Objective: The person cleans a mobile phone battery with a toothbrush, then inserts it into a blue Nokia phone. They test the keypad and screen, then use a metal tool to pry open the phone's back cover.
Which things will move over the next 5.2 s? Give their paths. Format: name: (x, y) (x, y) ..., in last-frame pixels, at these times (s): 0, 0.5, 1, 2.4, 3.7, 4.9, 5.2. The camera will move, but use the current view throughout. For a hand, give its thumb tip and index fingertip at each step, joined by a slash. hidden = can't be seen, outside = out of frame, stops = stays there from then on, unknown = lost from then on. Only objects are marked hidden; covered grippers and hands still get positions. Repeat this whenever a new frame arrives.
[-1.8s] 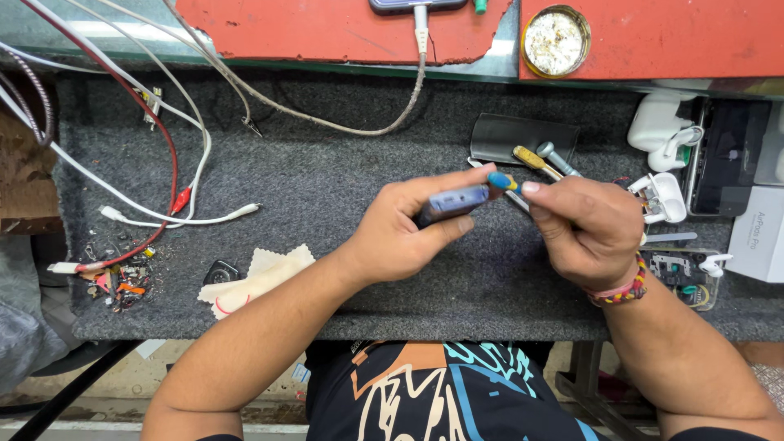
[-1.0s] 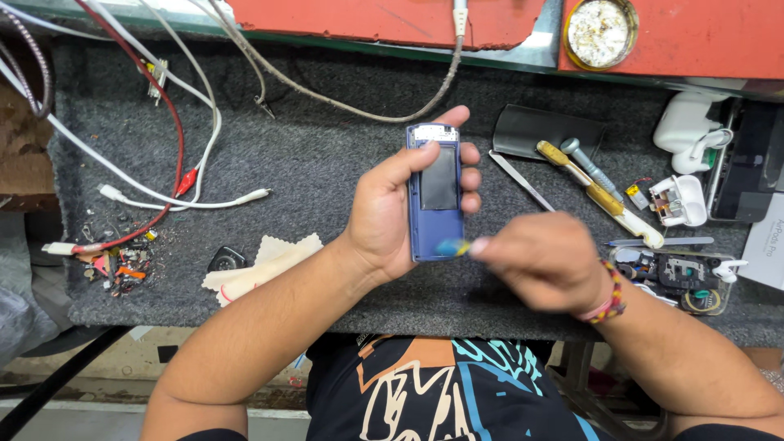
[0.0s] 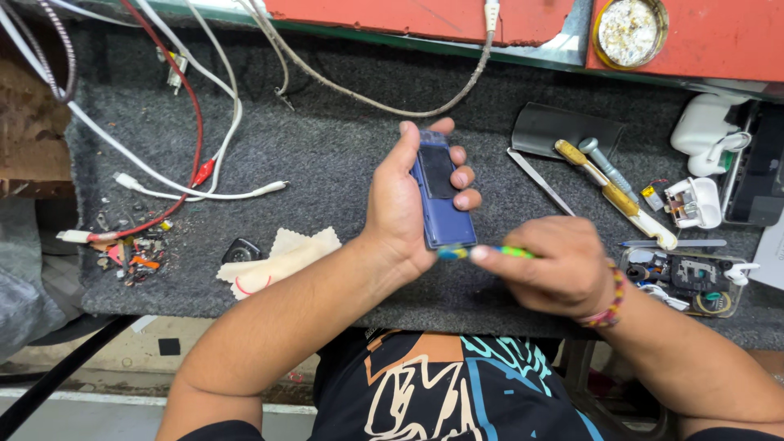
blue mobile phone: (442, 191) (443, 190) (458, 206) (438, 174) (468, 211) (466, 199) (473, 182)
blue and green toothbrush: (490, 251) (475, 251) (487, 236) (533, 230) (531, 204) (591, 147) (573, 179)
left hand: (403, 123)/(450, 124) (400, 120)/(447, 117) (436, 133)/(483, 134) (411, 98)/(478, 102) (457, 122)/(535, 141) (492, 162)/(501, 130) (499, 196)/(466, 194)
right hand: (499, 266)/(470, 257) (494, 265)/(467, 253) (493, 257)/(470, 241) (542, 240)/(530, 225) (526, 226)/(517, 205) (575, 158)/(576, 131) (565, 179)/(562, 163)

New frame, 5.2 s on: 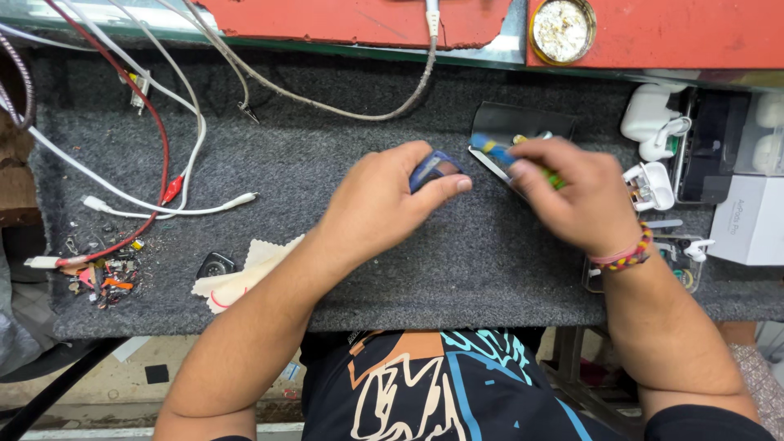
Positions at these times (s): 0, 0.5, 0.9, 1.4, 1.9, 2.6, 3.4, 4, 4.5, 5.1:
blue mobile phone: (431, 175) (457, 232) (453, 256) (445, 252) (453, 250) (452, 242) stops
blue and green toothbrush: (524, 164) (476, 250) (500, 219) stops
silver precision screwdriver: (562, 153) (562, 153) (562, 153) (557, 160) (604, 141) (593, 138) (629, 177) (625, 187) (621, 184) (613, 207)
yellow and white toothbrush: (564, 171) (564, 171) (572, 175) (593, 168) (613, 158) (613, 151) stops
left hand: (457, 187)/(427, 188) (447, 254)/(465, 207) (437, 272)/(461, 240) (440, 264)/(473, 235) (453, 259)/(473, 230) (463, 235)/(460, 223) (464, 232)/(461, 220) (465, 234)/(463, 219) (464, 234)/(460, 219) (472, 223)/(480, 200)
right hand: (517, 165)/(513, 150) (496, 277)/(497, 260) (561, 177)/(578, 143) (579, 162)/(585, 153) (593, 155)/(617, 146) (600, 151)/(612, 139) (618, 157)/(622, 161) (612, 160)/(617, 168) (609, 159)/(614, 166) (603, 185)/(605, 183)

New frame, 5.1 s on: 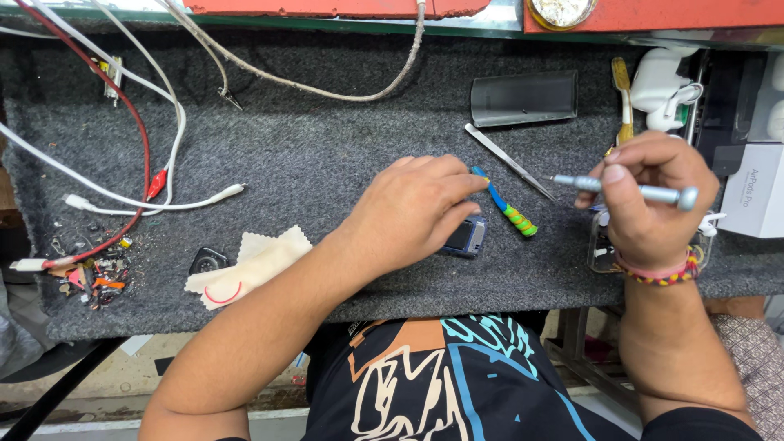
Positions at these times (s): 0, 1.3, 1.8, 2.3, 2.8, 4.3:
blue mobile phone: (446, 234) (446, 234) (428, 227) (415, 231) stops
silver precision screwdriver: (625, 190) (573, 223) (566, 221) (462, 205) (501, 211) (439, 212)
left hand: (472, 212)/(481, 186) (488, 219)/(482, 211) (400, 218)/(403, 183) (379, 225)/(382, 190) (401, 222)/(393, 195) (400, 223)/(391, 192)
right hand: (615, 167)/(617, 165) (560, 206)/(566, 198) (549, 216)/(575, 195) (445, 223)/(468, 185) (477, 220)/(507, 193) (448, 232)/(457, 213)

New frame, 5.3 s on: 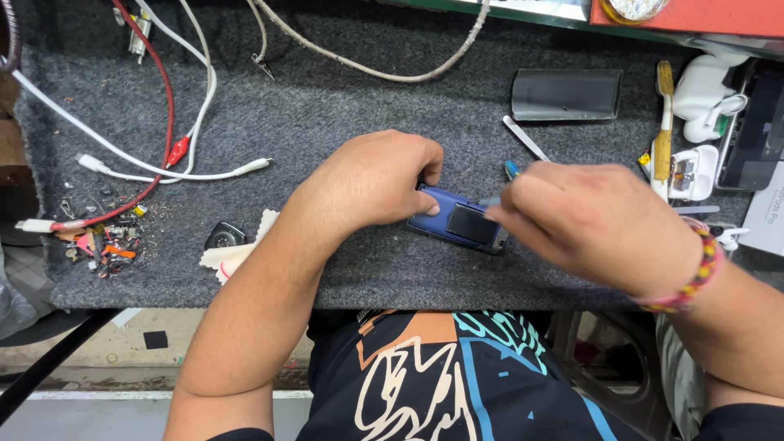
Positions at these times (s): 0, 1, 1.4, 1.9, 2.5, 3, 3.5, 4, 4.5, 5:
blue mobile phone: (458, 220) (460, 221) (461, 185) (472, 177) (482, 169) (482, 168) (481, 169) (471, 174) stops
silver precision screwdriver: (492, 202) (661, 133) (638, 130) (663, 109) (608, 173) (602, 180) (580, 191) (542, 201) (533, 200) (522, 220)
left hand: (434, 213)/(426, 181) (424, 236)/(451, 186) (431, 218)/(432, 163) (457, 217)/(439, 161) (507, 192)/(510, 161) (501, 193)/(503, 179) (496, 194)/(494, 174) (467, 176)/(466, 155) stops
right hand: (501, 225)/(511, 207) (643, 139)/(720, 100) (629, 140)/(686, 114) (659, 118)/(720, 97) (603, 179)/(676, 154) (592, 186)/(666, 164) (574, 200)/(632, 185) (532, 213)/(567, 197) (524, 210)/(559, 195) (505, 237)/(518, 229)

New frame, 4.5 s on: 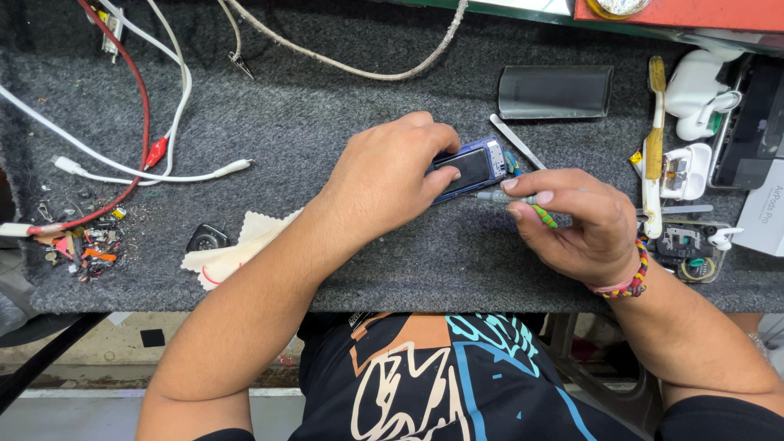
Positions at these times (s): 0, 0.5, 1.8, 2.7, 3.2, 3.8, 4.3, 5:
blue mobile phone: (458, 172) (457, 170) (450, 168) (449, 169) (454, 170) (456, 182) (459, 181) (469, 184)
silver precision screwdriver: (521, 197) (509, 219) hidden hidden (570, 161) (588, 173) (628, 120) (590, 171)
left hand: (453, 174)/(449, 154) (454, 173)/(447, 152) (447, 174)/(443, 148) (447, 173)/(441, 150) (453, 199)/(445, 149) (447, 216)/(454, 155) (457, 173)/(451, 141) (485, 187)/(491, 159)
right hand: (512, 208)/(546, 193) (493, 236)/(503, 228) (463, 242)/(463, 223) (478, 231)/(455, 206) (548, 188)/(560, 134) (560, 193)/(562, 168) (644, 113)/(630, 113) (593, 172)/(586, 164)

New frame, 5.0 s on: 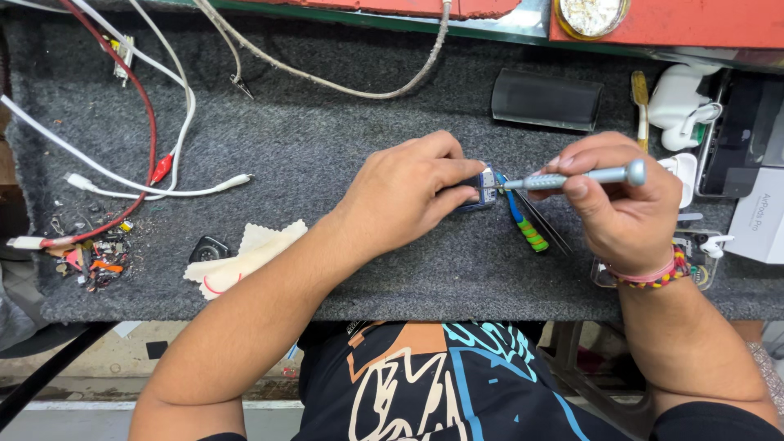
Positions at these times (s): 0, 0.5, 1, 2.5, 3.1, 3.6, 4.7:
blue mobile phone: (459, 194) (459, 190) (459, 190) (466, 198) (456, 202) (443, 207) (441, 211)
silver precision screwdriver: (572, 179) (571, 187) (565, 197) (484, 199) (458, 189) hidden hidden
left hand: (474, 196)/(480, 170) (472, 200)/(471, 187) (471, 197)/(468, 187) (429, 221)/(395, 189) stops
right hand: (574, 180)/(569, 172) (573, 191)/(570, 181) (558, 203)/(558, 188) (471, 204)/(478, 187) (447, 211)/(446, 189) (425, 216)/(433, 198) (424, 217)/(430, 190)

